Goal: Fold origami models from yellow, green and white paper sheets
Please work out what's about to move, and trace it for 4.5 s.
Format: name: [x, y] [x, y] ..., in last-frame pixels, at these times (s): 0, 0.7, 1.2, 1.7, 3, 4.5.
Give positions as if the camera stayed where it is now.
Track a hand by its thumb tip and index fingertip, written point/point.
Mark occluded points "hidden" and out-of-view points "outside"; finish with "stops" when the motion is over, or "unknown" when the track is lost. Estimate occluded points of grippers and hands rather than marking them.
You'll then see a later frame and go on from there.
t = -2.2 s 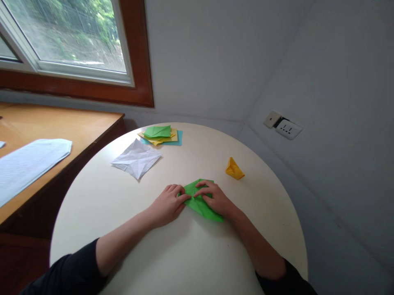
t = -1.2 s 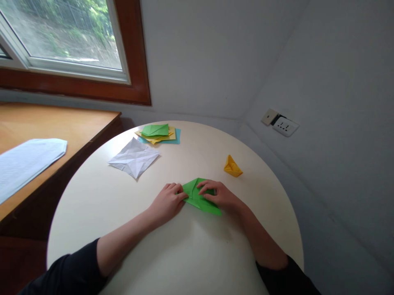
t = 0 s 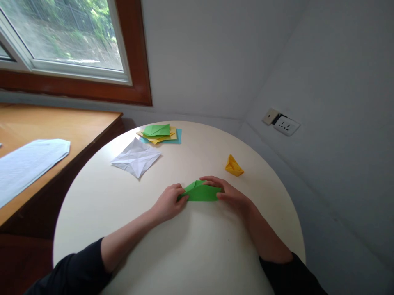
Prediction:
green origami paper plane: [201, 193] [198, 190] [197, 191] [197, 191] [197, 189] [193, 192]
left hand: [186, 196]/[184, 204] [186, 194]/[184, 198] [185, 195]/[184, 194] [182, 194]/[183, 193] [180, 194]/[187, 198] [182, 189]/[184, 191]
right hand: [215, 196]/[200, 180] [198, 192]/[198, 190] [201, 191]/[202, 190] [204, 189]/[206, 189] [202, 190]/[208, 190] [200, 183]/[200, 180]

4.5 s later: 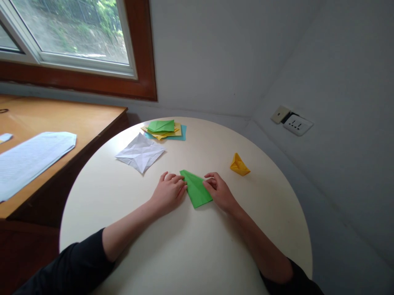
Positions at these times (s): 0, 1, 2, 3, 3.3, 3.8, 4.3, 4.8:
green origami paper plane: [196, 190] [188, 198] [187, 212] [188, 212] [188, 212] [188, 210] [185, 203] [186, 193]
left hand: [186, 186]/[188, 189] [185, 185]/[185, 191] [188, 195]/[190, 199] [188, 198]/[197, 193] [188, 198]/[197, 195] [187, 197]/[195, 196] [183, 191]/[192, 190] [191, 202]/[192, 186]
right hand: [204, 181]/[204, 178] [191, 195]/[189, 196] [197, 189]/[194, 190] [197, 189]/[196, 186] [199, 186]/[198, 186] [202, 185]/[199, 185] [206, 190]/[193, 186] [197, 194]/[192, 185]

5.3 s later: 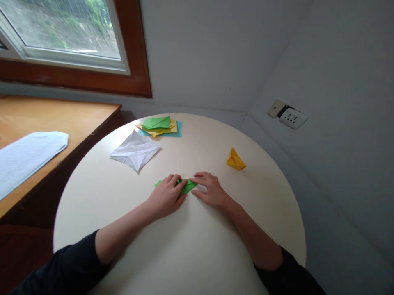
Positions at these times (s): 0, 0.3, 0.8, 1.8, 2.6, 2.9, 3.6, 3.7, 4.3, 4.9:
green origami paper plane: [186, 187] [187, 187] [184, 189] [183, 189] [184, 190] [182, 192] [175, 200] [175, 200] [176, 195] [184, 188]
left hand: [185, 193]/[188, 184] [181, 189]/[186, 183] [180, 184]/[184, 185] [179, 184]/[183, 185] [182, 186]/[185, 186] [179, 188]/[183, 181] [177, 191]/[178, 187] [177, 191]/[178, 187] [178, 184]/[177, 186] [184, 177]/[184, 179]
right hand: [194, 191]/[189, 181] [193, 191]/[188, 181] [193, 191]/[189, 180] [192, 191]/[189, 180] [193, 185]/[192, 183] [193, 187]/[192, 184] [188, 187]/[190, 185] [188, 189]/[191, 186] [189, 184]/[194, 179] [188, 182]/[188, 182]

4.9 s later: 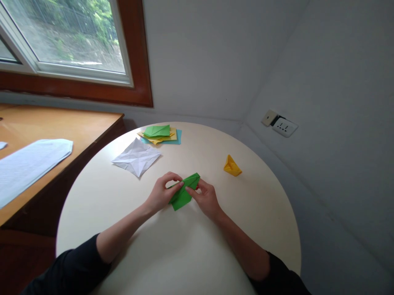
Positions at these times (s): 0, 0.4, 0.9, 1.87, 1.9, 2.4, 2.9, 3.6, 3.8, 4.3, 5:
green origami paper plane: [183, 193] [200, 184] [193, 181] [193, 182] [192, 182] [190, 186] [190, 185] [193, 185] [194, 185] stops
left hand: [183, 182]/[183, 184] [182, 182]/[183, 175] [181, 182]/[183, 175] [178, 184]/[183, 185] [178, 184]/[183, 185] [180, 190]/[183, 194] [183, 190]/[181, 196] [180, 188]/[182, 192] [179, 188]/[182, 192] [178, 189]/[182, 188] [183, 193]/[191, 193]
right hand: [186, 187]/[187, 187] [198, 183]/[197, 183] [197, 183]/[193, 183] [194, 185]/[191, 187] [194, 185]/[191, 187] [191, 189]/[192, 193] [190, 190]/[191, 192] [194, 179]/[198, 181] [197, 178]/[200, 179] [198, 181]/[197, 182] [203, 180]/[200, 180]

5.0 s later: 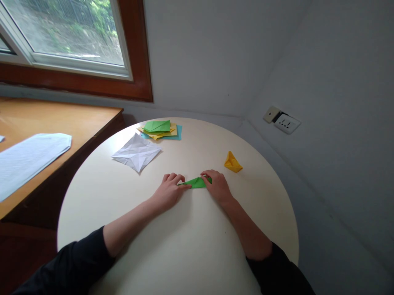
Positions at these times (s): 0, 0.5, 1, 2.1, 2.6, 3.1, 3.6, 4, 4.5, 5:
green origami paper plane: [196, 183] [193, 175] [190, 175] [186, 176] stops
left hand: [183, 189]/[191, 188] [181, 185]/[185, 184] [177, 185]/[184, 183] [174, 175]/[173, 179] [174, 182]/[175, 180] [174, 183]/[177, 184] [182, 186]/[178, 188] [178, 181]/[178, 180] [175, 182]/[176, 185] [174, 181]/[174, 183]
right hand: [203, 176]/[200, 176] [188, 186]/[182, 175] [187, 189]/[184, 178] [195, 186]/[193, 177] [194, 185]/[192, 179] [198, 177]/[199, 184] stops

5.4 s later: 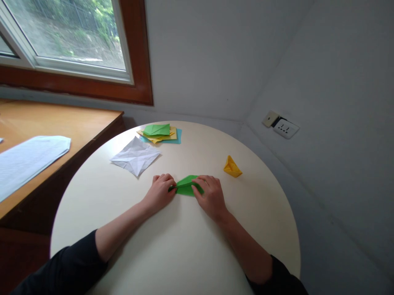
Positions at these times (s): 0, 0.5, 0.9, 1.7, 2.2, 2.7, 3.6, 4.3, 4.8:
green origami paper plane: [187, 185] [187, 196] [187, 197] [188, 196] [190, 197] [190, 199] [189, 189] [186, 188] [180, 189]
left hand: [175, 188]/[176, 190] [182, 196]/[182, 199] [178, 196]/[179, 200] [178, 196]/[179, 200] [179, 194]/[180, 198] [184, 193]/[185, 199] [178, 188]/[178, 190] [169, 174]/[172, 180] [167, 171]/[168, 178]
right hand: [194, 185]/[192, 183] [187, 195]/[188, 198] [188, 195]/[190, 198] [190, 195]/[193, 198] [193, 194]/[193, 198] [191, 196]/[192, 199] [209, 181]/[204, 177] [204, 180]/[199, 175] [178, 193]/[175, 191]

